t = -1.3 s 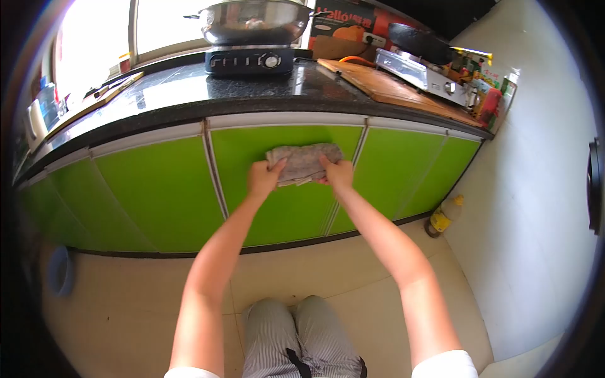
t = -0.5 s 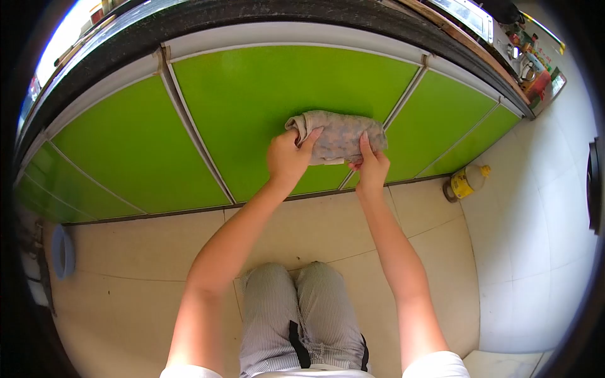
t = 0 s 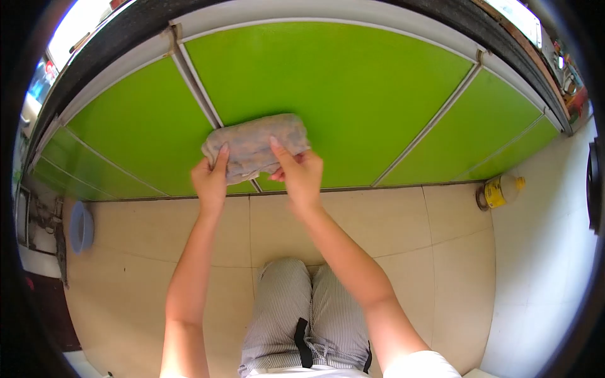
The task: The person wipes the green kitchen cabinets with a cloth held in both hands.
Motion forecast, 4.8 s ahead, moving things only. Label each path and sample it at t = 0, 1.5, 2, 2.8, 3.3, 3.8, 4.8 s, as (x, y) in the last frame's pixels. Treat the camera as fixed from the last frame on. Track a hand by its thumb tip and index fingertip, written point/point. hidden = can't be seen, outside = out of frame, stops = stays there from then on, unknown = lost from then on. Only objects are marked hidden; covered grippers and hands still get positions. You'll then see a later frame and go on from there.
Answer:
folded gray patterned cloth: (256, 146) (312, 177) (325, 182) (296, 194) (384, 177) (359, 172) (350, 176)
left hand: (229, 148)/(228, 165) (296, 175)/(292, 178) (311, 181)/(307, 187) (285, 191)/(279, 201) (371, 169)/(364, 181) (344, 171)/(332, 186) (332, 173)/(323, 189)
right hand: (280, 142)/(286, 155) (330, 176)/(328, 179) (344, 182)/(341, 189) (312, 192)/(312, 200) (404, 170)/(402, 179) (378, 173)/(374, 179) (375, 174)/(369, 184)

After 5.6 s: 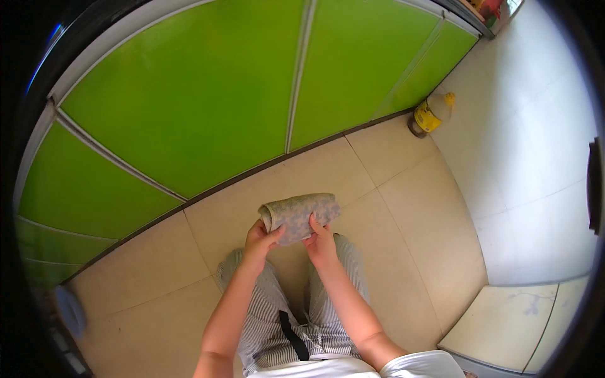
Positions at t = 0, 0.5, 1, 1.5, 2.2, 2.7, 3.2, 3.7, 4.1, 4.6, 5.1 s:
folded gray patterned cloth: (299, 215) (378, 204) (323, 158) (360, 49) (374, 1) (362, 44) (314, 39) (345, 37) (341, 27) (381, 25) (324, 1)
left hand: (282, 226)/(279, 218) (367, 207)/(354, 200) (308, 158)/(297, 155) (342, 49)/(323, 51) outside/(335, 3) outside/(329, 8) unknown
right hand: (316, 216)/(317, 209) (389, 206)/(391, 199) (337, 157)/(337, 158) (377, 49)/(378, 51) outside/(393, 1) (376, 38)/(375, 42) (337, 31)/(325, 35) (367, 30)/(358, 33) (359, 12)/(350, 19) (393, 18)/(384, 19) outside

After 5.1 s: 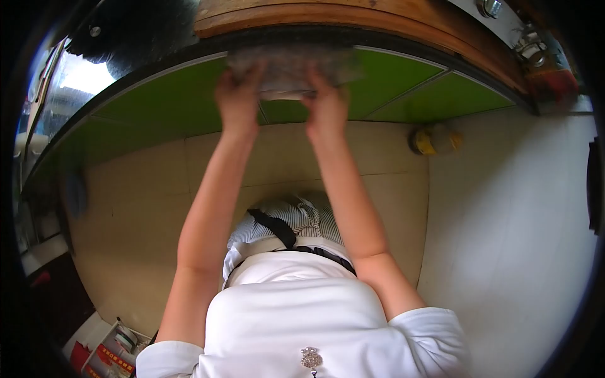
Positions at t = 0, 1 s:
folded gray patterned cloth: (291, 72) (189, 86)
left hand: (265, 62)/(257, 62) (161, 82)/(161, 82)
right hand: (315, 65)/(323, 59) (198, 77)/(206, 72)

